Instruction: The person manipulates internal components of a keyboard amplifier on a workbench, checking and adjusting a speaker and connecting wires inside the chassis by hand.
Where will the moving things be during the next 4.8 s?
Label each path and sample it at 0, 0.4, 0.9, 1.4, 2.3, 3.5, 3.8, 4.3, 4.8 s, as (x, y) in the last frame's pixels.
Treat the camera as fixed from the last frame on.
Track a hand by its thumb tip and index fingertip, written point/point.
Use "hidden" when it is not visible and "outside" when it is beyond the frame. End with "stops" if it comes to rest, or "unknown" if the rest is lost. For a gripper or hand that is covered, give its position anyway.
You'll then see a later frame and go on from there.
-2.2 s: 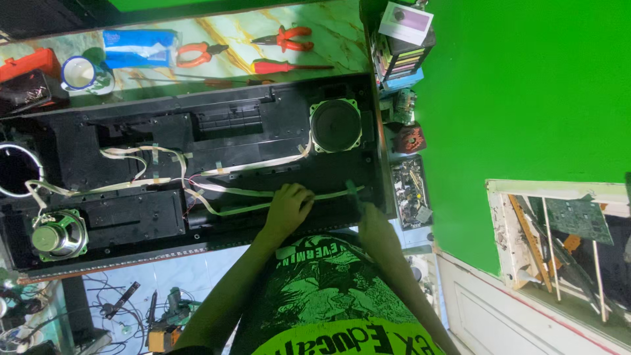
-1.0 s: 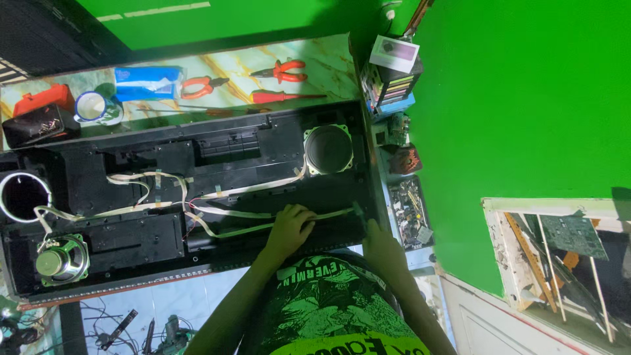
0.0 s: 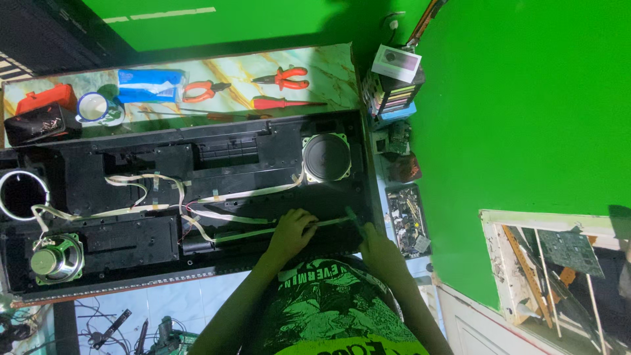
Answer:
green toothbrush: (356, 221) (336, 229) (326, 234) (312, 241) (303, 234) (287, 224) (290, 228) (322, 211) (326, 215)
left hand: (315, 229)/(315, 220) (315, 229)/(314, 221) (308, 231)/(306, 221) (295, 233)/(294, 224) (275, 234)/(276, 221) (272, 231)/(274, 221) (277, 227)/(279, 218) (277, 222)/(278, 217) (284, 224)/(283, 217)
right hand: (365, 244)/(368, 230) (345, 253)/(347, 240) (338, 253)/(337, 244) (322, 261)/(323, 251) (310, 258)/(314, 247) (292, 238)/(296, 229) (296, 239)/(296, 231) (340, 215)/(331, 207) (340, 217)/(337, 213)

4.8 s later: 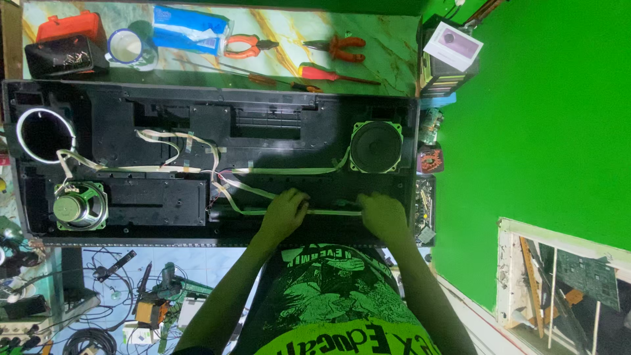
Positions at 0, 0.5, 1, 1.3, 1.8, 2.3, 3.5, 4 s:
green toothbrush: (351, 203) (354, 202) (356, 203) (330, 204) (331, 204) (335, 203) (332, 207) (331, 209)
right hand: (365, 208)/(362, 203) (371, 209)/(367, 202) (373, 212)/(367, 205) (344, 212)/(336, 203) (343, 213)/(339, 203) (350, 212)/(346, 204) (350, 217)/(342, 210) (350, 222)/(345, 213)

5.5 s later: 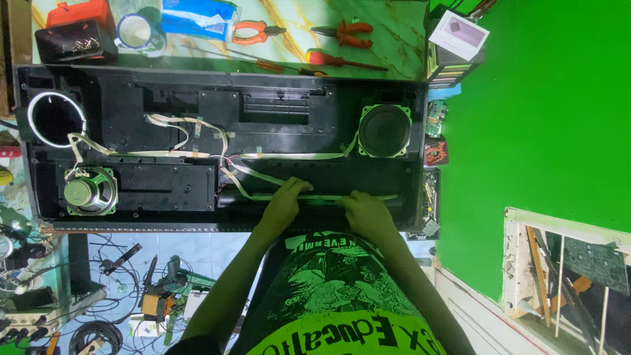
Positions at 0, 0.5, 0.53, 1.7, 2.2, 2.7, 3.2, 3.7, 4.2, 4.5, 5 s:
green toothbrush: (333, 200) (326, 197) (328, 199) (343, 201) (347, 198) (345, 195) (332, 199) (339, 197) (363, 203) (353, 203) (362, 206)
left hand: (294, 197)/(310, 187) (305, 198)/(312, 191) (305, 198)/(312, 191) (301, 198)/(311, 190) (303, 198)/(311, 190) (308, 202)/(310, 194) (304, 208)/(305, 201) (306, 200)/(306, 193) (318, 204)/(319, 198) (327, 205)/(329, 197) (337, 204)/(340, 196)
right hand: (347, 210)/(340, 203) (339, 204)/(334, 197) (343, 205)/(339, 197) (353, 204)/(351, 199) (359, 200)/(357, 199) (354, 194)/(356, 194) (341, 200)/(343, 197) (350, 199)/(354, 193) (369, 207)/(372, 206) (362, 201)/(365, 199) (374, 209)/(376, 206)

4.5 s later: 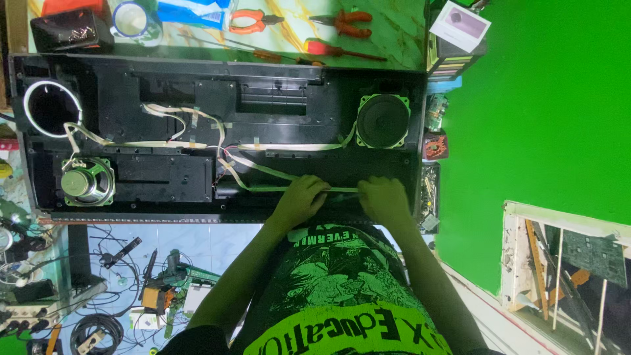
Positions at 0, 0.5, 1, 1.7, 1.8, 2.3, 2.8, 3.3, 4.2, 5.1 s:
green toothbrush: (352, 195) (361, 197) (364, 192) (415, 194) (404, 195) (404, 193) (355, 194) (338, 200) (361, 188) (310, 159)
left hand: (326, 197)/(328, 188) (336, 195)/(339, 188) (341, 192)/(344, 183) (371, 194)/(375, 183) (376, 194)/(380, 184) (370, 195)/(373, 185) (334, 199)/(334, 189) (309, 198)/(310, 192) (302, 191)/(304, 183) (287, 163)/(285, 150)
right hand: (361, 193)/(365, 191) (373, 201)/(376, 198) (379, 206)/(379, 207) (423, 214)/(422, 210) (412, 215)/(413, 213) (414, 211)/(416, 208) (369, 208)/(364, 196) (352, 209)/(344, 200) (373, 192)/(374, 188) (325, 169)/(322, 158)

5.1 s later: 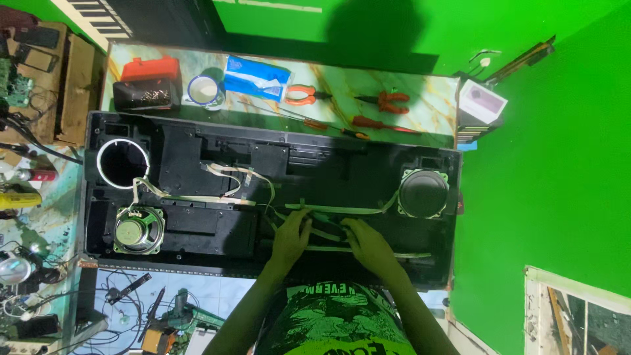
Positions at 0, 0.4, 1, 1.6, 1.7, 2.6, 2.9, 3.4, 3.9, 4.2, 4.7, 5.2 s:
green toothbrush: (333, 223) (328, 215) (335, 217) (348, 214) (336, 214) (355, 213) (334, 210) (336, 209) (359, 214) (341, 214) (328, 211) (335, 213)
left hand: (310, 223)/(308, 210) (310, 220)/(307, 208) (311, 219)/(309, 209) (311, 220)/(309, 211) (311, 222)/(309, 212) (312, 220)/(309, 211) (311, 221)/(308, 212) (312, 220)/(308, 212) (312, 219)/(309, 212) (316, 219)/(312, 210) (321, 218)/(321, 209) (326, 216)/(326, 207)
right hand: (347, 233)/(344, 222) (340, 230)/(337, 217) (349, 232)/(346, 222) (362, 228)/(360, 218) (352, 232)/(347, 220) (376, 219)/(367, 211) (351, 213)/(344, 205) (354, 212)/(347, 209) (381, 223)/(372, 216) (360, 224)/(349, 214) (348, 233)/(335, 212) (357, 229)/(341, 211)

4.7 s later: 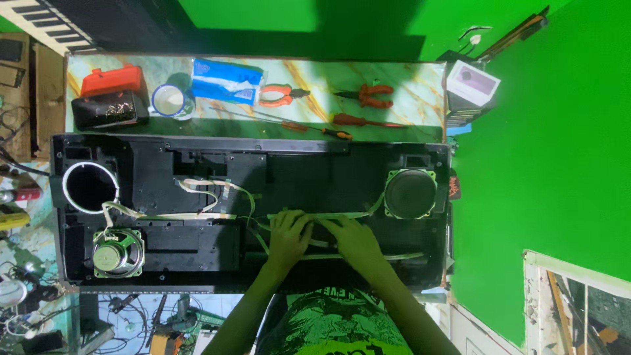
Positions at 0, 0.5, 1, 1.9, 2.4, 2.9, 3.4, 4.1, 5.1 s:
green toothbrush: (317, 219) (324, 221) (333, 218) (358, 222) (355, 218) (356, 219) (364, 222) (354, 221) (356, 221)
left hand: (310, 226)/(309, 216) (315, 224)/(314, 214) (325, 227)/(324, 219) (328, 227)/(327, 220) (330, 227)/(328, 217) (337, 217)/(333, 211) (335, 220)/(333, 215) (340, 226)/(338, 220) (342, 230)/(339, 218)
right hand: (339, 240)/(323, 220) (347, 236)/(330, 217) (346, 245)/(340, 218) (376, 238)/(363, 221) (373, 236)/(363, 217) (371, 234)/(360, 217) (377, 238)/(372, 225) (370, 237)/(365, 224) (370, 237)/(368, 229)

